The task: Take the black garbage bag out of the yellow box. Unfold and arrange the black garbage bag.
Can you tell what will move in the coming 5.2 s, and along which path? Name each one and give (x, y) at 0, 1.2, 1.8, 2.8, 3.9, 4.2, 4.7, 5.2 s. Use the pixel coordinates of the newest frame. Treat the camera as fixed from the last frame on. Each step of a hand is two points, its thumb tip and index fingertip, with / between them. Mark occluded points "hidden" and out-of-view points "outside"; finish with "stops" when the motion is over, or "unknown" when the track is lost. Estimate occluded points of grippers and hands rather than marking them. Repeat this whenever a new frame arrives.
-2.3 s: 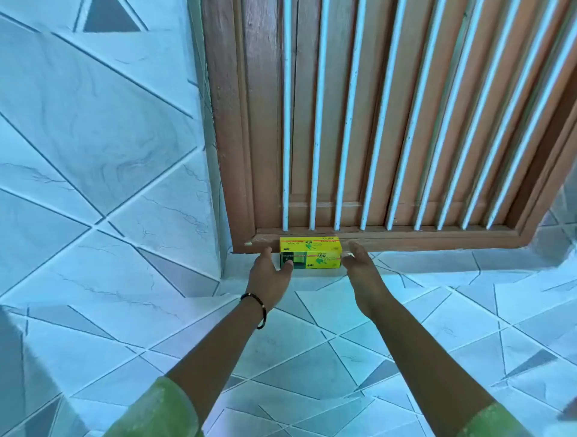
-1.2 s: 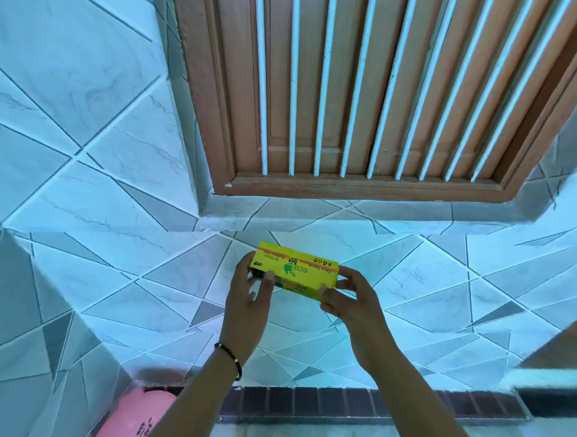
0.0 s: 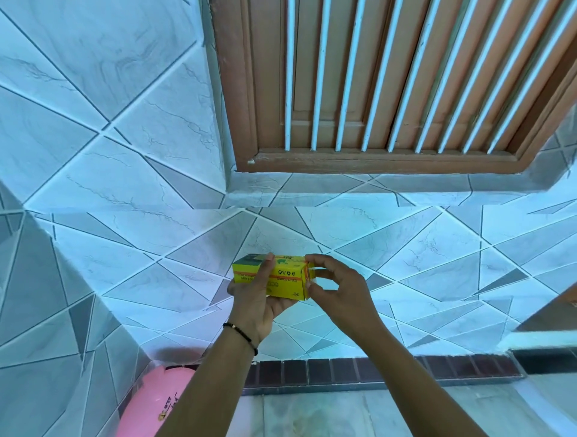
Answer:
yellow cardboard box: (272, 277) (272, 273) (285, 283) (284, 271) (284, 241) (276, 173) (288, 170) (298, 166)
black garbage bag: hidden hidden hidden (321, 273) (346, 254) (367, 227) (347, 234) (350, 230)
left hand: (276, 255)/(266, 262) (273, 260)/(257, 259) (284, 267)/(290, 268) (294, 253)/(272, 259) (276, 231)/(256, 232) (275, 162)/(252, 169) (280, 159)/(251, 162) (316, 172)/(285, 151)
right hand: (307, 283)/(303, 257) (331, 282)/(321, 265) (344, 287)/(326, 258) (319, 280)/(320, 267) (357, 261)/(358, 258) (389, 248)/(388, 246) (373, 251)/(369, 251) (374, 248)/(373, 247)

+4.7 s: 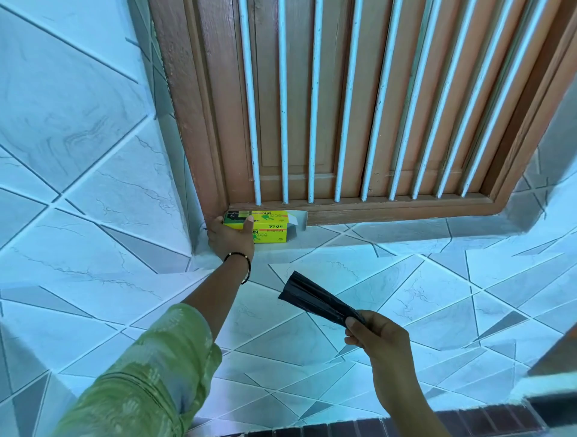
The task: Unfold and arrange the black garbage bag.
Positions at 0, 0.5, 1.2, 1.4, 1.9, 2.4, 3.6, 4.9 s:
yellow cardboard box: (258, 226) (263, 226) (254, 231) (254, 231) (254, 231) (254, 231) (254, 231) (279, 226)
black garbage bag: (319, 300) (322, 295) (302, 354) (297, 354) (296, 359) (290, 353) (271, 350) (262, 312)
left hand: (249, 215)/(220, 220) (283, 231)/(251, 209) (298, 332)/(302, 329) (281, 329)/(283, 330) (240, 336)/(244, 337) (201, 329)/(202, 337) (120, 338)/(128, 320) (284, 246)/(267, 224)
right hand: (348, 320)/(343, 320) (349, 315)/(348, 314) (304, 349)/(292, 333) (311, 360)/(293, 336) (345, 367)/(325, 345) (365, 350)/(347, 338) (396, 334)/(395, 340) (318, 289)/(324, 273)

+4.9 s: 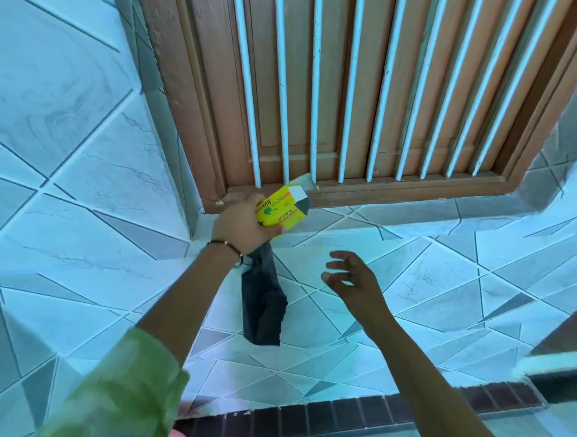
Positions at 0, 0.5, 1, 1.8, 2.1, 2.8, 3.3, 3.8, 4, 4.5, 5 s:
yellow cardboard box: (279, 209) (286, 310) (288, 333) (274, 326) (273, 237) (264, 208) (260, 210) stops
black garbage bag: (263, 297) (287, 367) (308, 414) outside (243, 397) (223, 381) (227, 382) (260, 382) (275, 390) (308, 423) outside
left hand: (285, 230)/(267, 207) (296, 316)/(287, 273) (301, 342)/(281, 290) (284, 331)/(260, 285) (247, 308)/(205, 262) (231, 305)/(196, 263) (234, 306)/(201, 264) (230, 305)/(234, 287) (247, 323)/(253, 315) (217, 379)/(225, 366) outside
right hand: (321, 274)/(327, 257) (295, 290)/(299, 280) (298, 299)/(306, 285) (278, 317)/(275, 286) (295, 242)/(298, 210) (281, 224)/(288, 201) (274, 223)/(293, 198) (245, 423)/(261, 367) (291, 376)/(286, 372) (332, 413)/(323, 407) outside

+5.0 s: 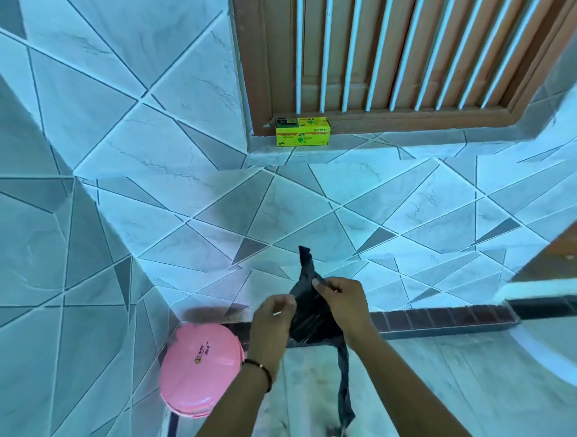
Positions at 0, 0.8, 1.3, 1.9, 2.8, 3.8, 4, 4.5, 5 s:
black garbage bag: (316, 317) (316, 348) (329, 331) (347, 326) (313, 380) (338, 394) (337, 388) (340, 386) (343, 378)
left hand: (294, 299)/(297, 299) (316, 306)/(323, 317) (315, 306)/(321, 309) (324, 316)/(331, 313) (313, 311)/(322, 324) (325, 317)/(323, 344) (332, 318)/(321, 348) (329, 322)/(333, 333) (340, 324)/(340, 337)
right hand: (311, 279)/(319, 300) (323, 300)/(325, 301) (338, 306)/(334, 305) (352, 295)/(346, 298) (316, 359)/(314, 332) (320, 343)/(325, 344) (328, 339)/(333, 350) (338, 328)/(345, 340) (344, 326)/(348, 334)

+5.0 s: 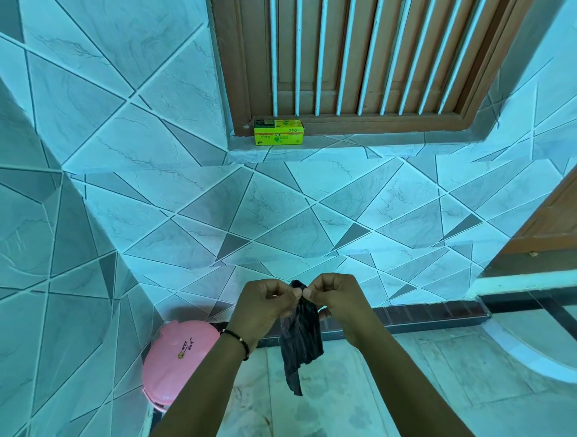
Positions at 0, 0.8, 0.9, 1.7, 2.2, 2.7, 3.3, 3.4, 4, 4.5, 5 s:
black garbage bag: (301, 334) (312, 324) (320, 321) (307, 328) (307, 329) (309, 324) (300, 316) (299, 312) (308, 319) (324, 322) (309, 320)
left hand: (301, 290)/(299, 299) (283, 270)/(285, 279) (268, 268)/(271, 277) (296, 265)/(285, 289) (299, 274)/(298, 274) (306, 290)/(309, 279) (303, 283)/(293, 292) (304, 280)/(283, 296) (290, 280)/(290, 278) (317, 276)/(317, 278) (290, 270)/(294, 276)
right hand: (304, 292)/(307, 297) (323, 276)/(330, 280) (336, 272)/(340, 275) (301, 293)/(299, 294) (310, 273)/(309, 281) (325, 259)/(327, 264) (311, 276)/(317, 261) (315, 276)/(314, 267) (319, 286)/(321, 280) (305, 287)/(311, 286) (328, 268)/(329, 277)

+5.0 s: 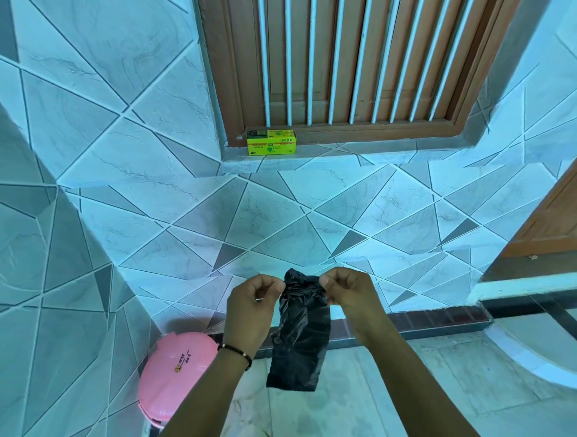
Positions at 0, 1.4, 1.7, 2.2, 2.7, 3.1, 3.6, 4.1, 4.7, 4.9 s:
black garbage bag: (300, 331) (301, 292) (301, 312) (300, 283) (294, 302) (305, 310) (293, 293) (292, 305) (294, 314) (285, 310)
left hand: (281, 280)/(284, 286) (289, 269)/(274, 262) (261, 285)/(269, 283) (306, 289)/(292, 284) (249, 262)/(253, 271) (298, 302)/(299, 303) (249, 277)/(252, 279) (291, 290)/(291, 304) (267, 284)/(274, 282) (243, 285)/(249, 285)
right hand: (320, 277)/(320, 287) (318, 265)/(315, 275) (323, 257)/(316, 263) (309, 271)/(310, 280) (337, 272)/(340, 278) (319, 255)/(316, 268) (340, 277)/(338, 281) (291, 297)/(297, 306) (311, 294)/(307, 303) (331, 300)/(328, 301)

